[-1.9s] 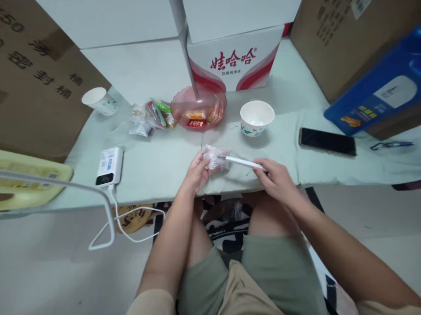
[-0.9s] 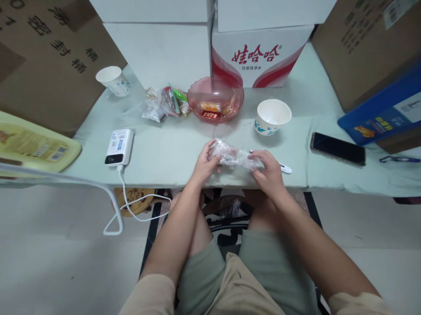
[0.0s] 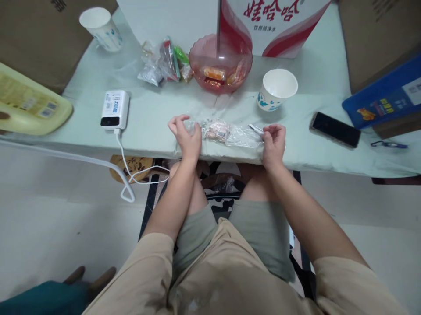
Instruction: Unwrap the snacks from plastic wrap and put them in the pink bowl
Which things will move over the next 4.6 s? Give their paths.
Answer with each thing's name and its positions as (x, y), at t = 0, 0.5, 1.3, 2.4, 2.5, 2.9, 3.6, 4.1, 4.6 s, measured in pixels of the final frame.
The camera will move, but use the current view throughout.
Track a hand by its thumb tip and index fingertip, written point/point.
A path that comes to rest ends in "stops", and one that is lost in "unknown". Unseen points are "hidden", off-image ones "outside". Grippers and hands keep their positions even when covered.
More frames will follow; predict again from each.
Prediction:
clear plastic wrap sheet: (226, 134) (226, 134) (219, 133) (200, 134) (198, 142) (210, 140) (226, 145) (230, 155) (240, 150)
small pale pink snack packet: (218, 132) (225, 131) (225, 133) (218, 64) stops
left hand: (200, 122)/(193, 118) (212, 131)/(211, 129) (214, 128)/(211, 132) (170, 117)/(173, 123) (172, 119)/(175, 121) (190, 132)/(194, 119) (197, 162)/(200, 154) (194, 136)/(188, 130) (211, 126)/(216, 115)
right hand: (264, 131)/(267, 128) (243, 142)/(245, 146) (220, 146)/(220, 133) (219, 120)/(211, 110) (221, 145)/(210, 133) (237, 149)/(234, 140) (254, 154)/(254, 157) (273, 143)/(269, 138) (273, 142)/(282, 136)

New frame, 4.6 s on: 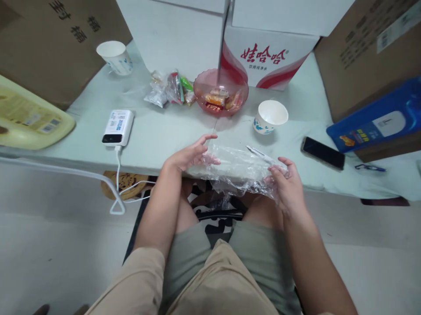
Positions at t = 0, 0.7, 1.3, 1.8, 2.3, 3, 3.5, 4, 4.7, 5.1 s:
clear plastic wrap sheet: (239, 171) (232, 174) (214, 164) (222, 159) (224, 154) (230, 152) (225, 156) (221, 166) (226, 159) (231, 170)
left hand: (214, 148)/(217, 136) (209, 153)/(213, 138) (189, 139)/(203, 126) (208, 132)/(207, 124) (220, 145)/(225, 142) (219, 153)/(222, 142) (218, 153)/(218, 154) (219, 152)/(217, 149) (220, 153)/(221, 152) (214, 151)/(215, 161)
right hand: (270, 164)/(278, 158) (263, 185)/(281, 173) (220, 158)/(230, 164) (230, 154)/(241, 158) (237, 156)/(238, 153) (246, 155)/(245, 154) (243, 164)/(247, 152) (241, 190)/(230, 186) (237, 161)/(236, 159) (259, 167)/(249, 174)

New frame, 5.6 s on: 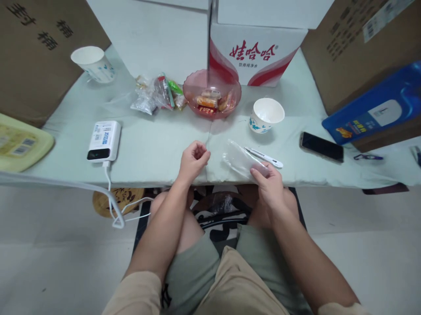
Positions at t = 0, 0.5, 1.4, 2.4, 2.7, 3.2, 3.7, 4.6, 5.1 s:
white utility knife: (264, 157) (264, 157) (264, 157) (264, 157) (264, 157) (264, 157) (261, 153) (247, 146) (236, 139)
clear plastic wrap sheet: (244, 161) (233, 164) hidden hidden hidden hidden hidden hidden hidden
clear plastic wrap sheet: (162, 93) (162, 93) (162, 93) (157, 96) (181, 114) (209, 144) (207, 140) (209, 138) (212, 131)
green and red snack packets: (164, 93) (164, 93) (164, 93) (160, 95) (182, 114) (209, 143) (207, 139) (208, 137) (211, 131)
left hand: (212, 152)/(207, 150) (236, 171)/(237, 168) (225, 162)/(223, 162) (198, 141)/(197, 150) (186, 136)/(196, 148) (214, 150)/(206, 137) (213, 146)/(204, 134) (211, 140)/(203, 131) (215, 137)/(207, 129)
right hand: (250, 168)/(255, 167) (239, 170)/(242, 166) unknown

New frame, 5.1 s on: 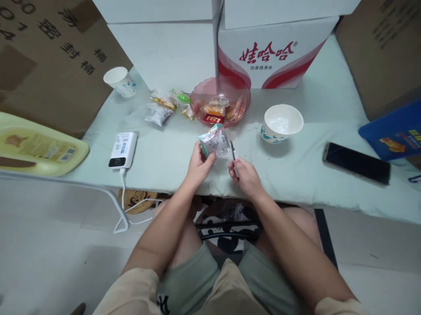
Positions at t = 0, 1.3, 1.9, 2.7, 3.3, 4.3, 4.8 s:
white utility knife: (234, 158) (256, 161) stops
clear plastic wrap sheet: (216, 144) (241, 164) (228, 171) (230, 167) (228, 168) (220, 170) (204, 173)
green and red snack packets: (214, 144) (232, 166) (225, 168) (226, 163) (226, 172) (280, 137) (211, 115)
left hand: (216, 152)/(210, 141) (223, 166)/(222, 150) (212, 161)/(206, 160) (213, 136)/(207, 143) (211, 136)/(203, 144) (203, 139)/(203, 144) (202, 140)/(202, 145)
right hand: (233, 158)/(227, 168) (250, 157)/(249, 159) (238, 172)/(232, 165) (233, 168)/(222, 161) (233, 175)/(226, 162) (286, 137)/(275, 138) (212, 123)/(208, 110)

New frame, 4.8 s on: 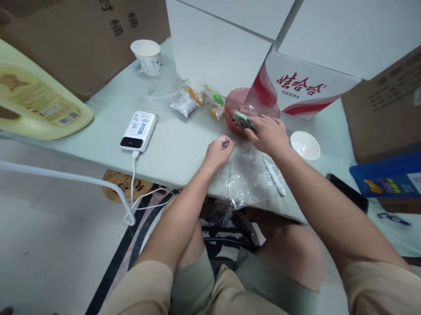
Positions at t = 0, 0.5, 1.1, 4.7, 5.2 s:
clear plastic wrap sheet: (245, 175) (240, 174) (237, 170) (239, 180) (240, 180)
left hand: (232, 142)/(231, 146) (228, 150)/(226, 140) (209, 159)/(219, 153) (218, 163)/(220, 146) (220, 164)/(222, 147)
right hand: (248, 129)/(246, 116) (248, 185)/(239, 172) (264, 182)/(255, 173) unknown

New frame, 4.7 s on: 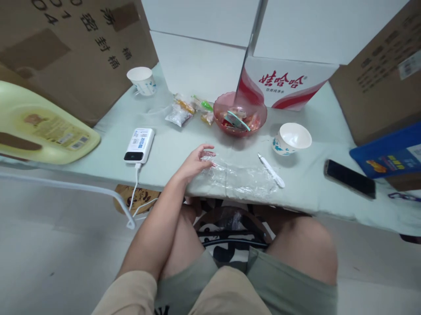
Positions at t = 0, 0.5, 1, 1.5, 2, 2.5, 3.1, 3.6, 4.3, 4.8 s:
clear plastic wrap sheet: (236, 179) (237, 178) (238, 179) (230, 177) (239, 172) (248, 165) (245, 164) (248, 160) (242, 166) (248, 161)
left hand: (214, 165)/(214, 149) (216, 165)/(216, 150) (220, 160)/(219, 148) (223, 163)/(224, 148) (229, 146)/(218, 135) (252, 160)/(243, 157) (241, 160)/(239, 156) (239, 158)/(234, 156) (240, 159)/(231, 144) (243, 159)/(236, 157)

